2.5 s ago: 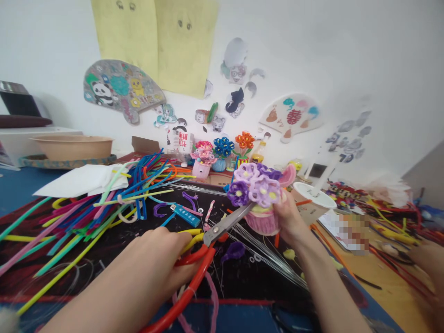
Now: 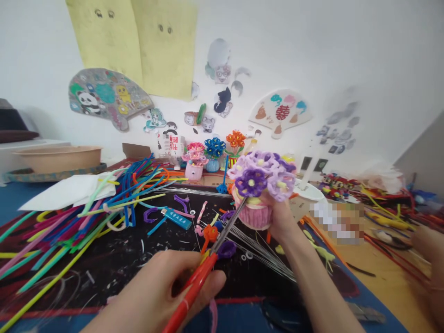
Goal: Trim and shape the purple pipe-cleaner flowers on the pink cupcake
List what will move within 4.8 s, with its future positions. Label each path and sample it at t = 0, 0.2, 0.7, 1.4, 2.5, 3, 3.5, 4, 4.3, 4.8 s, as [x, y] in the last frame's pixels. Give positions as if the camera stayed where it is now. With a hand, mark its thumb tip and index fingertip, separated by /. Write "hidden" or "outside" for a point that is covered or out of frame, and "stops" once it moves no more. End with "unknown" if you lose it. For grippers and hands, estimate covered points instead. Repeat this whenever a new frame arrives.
pink pipe-cleaner cupcake with purple flowers: [259, 191] [256, 191] [254, 193] [257, 195] [252, 202] [251, 208] [253, 202] [242, 190] [242, 185] [251, 183]
scissors with red and yellow handles: [207, 251] [203, 248] [197, 243] [196, 242] [186, 239] [182, 242] [185, 243] [190, 242] [197, 241] [193, 233]
right hand: [257, 189]/[253, 179] [257, 191]/[254, 178] [253, 191]/[249, 181] [257, 195]/[247, 184] [254, 202]/[242, 192] [253, 207]/[240, 200] [253, 204]/[239, 192] [243, 194]/[242, 186] [237, 193]/[247, 175] [245, 186]/[251, 175]

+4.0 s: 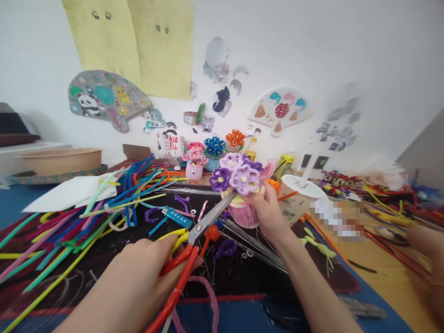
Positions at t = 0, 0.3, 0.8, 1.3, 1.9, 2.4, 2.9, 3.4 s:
pink pipe-cleaner cupcake with purple flowers: [241, 189] [241, 184] [250, 182] [247, 181] [242, 181] [243, 181] [239, 183] [238, 180]
scissors with red and yellow handles: [191, 241] [198, 240] [194, 232] [195, 230] [192, 233] [191, 233] [191, 246] [201, 244]
left hand: [190, 253]/[180, 266] [191, 250]/[181, 256] [191, 242]/[182, 256] [191, 241]/[179, 245] [193, 243]/[173, 262] [175, 246]/[170, 263] [205, 271]/[192, 282] [196, 263]/[184, 281]
right hand: [242, 193]/[241, 184] [236, 192]/[246, 174] [244, 185]/[250, 174] [240, 187]/[249, 175] [236, 193]/[246, 175] [235, 194]/[245, 177] stops

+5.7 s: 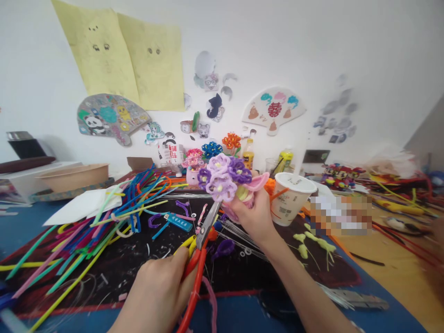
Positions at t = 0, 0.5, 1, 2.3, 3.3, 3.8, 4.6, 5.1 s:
scissors with red and yellow handles: [199, 244] [200, 243] [196, 239] [197, 240] [190, 239] stops
left hand: [195, 259]/[190, 281] [194, 257]/[186, 274] [196, 262]/[187, 262] [192, 252]/[178, 276] [191, 253]/[176, 267] [197, 257]/[181, 266] [188, 251]/[178, 258] [182, 249]/[171, 267]

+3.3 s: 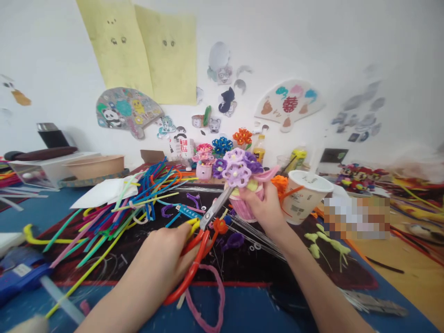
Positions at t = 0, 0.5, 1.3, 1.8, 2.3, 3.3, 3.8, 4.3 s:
pink pipe-cleaner cupcake with purple flowers: [242, 182] [242, 181] [241, 182] [245, 184] [249, 192] [248, 190] [249, 189] [251, 187]
scissors with red and yellow handles: [202, 228] [204, 229] [200, 226] [201, 228] [195, 238] [205, 246] [206, 246] [209, 242]
left hand: [203, 242]/[189, 254] [209, 246]/[193, 253] [200, 240]/[190, 246] [194, 238]/[183, 253] [192, 248]/[174, 267] [217, 262]/[188, 296] [216, 261]/[187, 301] [219, 257]/[191, 287]
right hand: [237, 188]/[242, 179] [238, 186]/[242, 177] [237, 186]/[241, 175] [244, 184]/[243, 181] [248, 187]/[235, 188] [249, 184]/[247, 186] stops

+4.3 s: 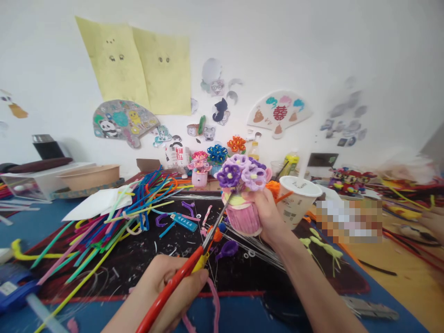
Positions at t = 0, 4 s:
scissors with red and yellow handles: [201, 251] [173, 232]
left hand: [210, 265]/[182, 298] [174, 244]/[171, 237]
right hand: [243, 193]/[242, 192] [232, 197]/[231, 186]

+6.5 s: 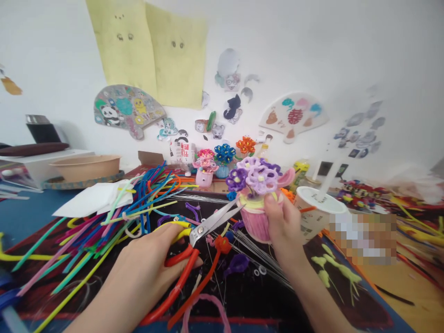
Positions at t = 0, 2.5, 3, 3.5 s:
pink pipe-cleaner cupcake with purple flowers: [258, 198] [268, 194] [287, 196] [295, 192]
scissors with red and yellow handles: [191, 240] hidden hidden [177, 222]
right hand: [265, 194]/[257, 194] [277, 191]/[261, 189] [302, 192]/[292, 175] [312, 189]/[299, 177]

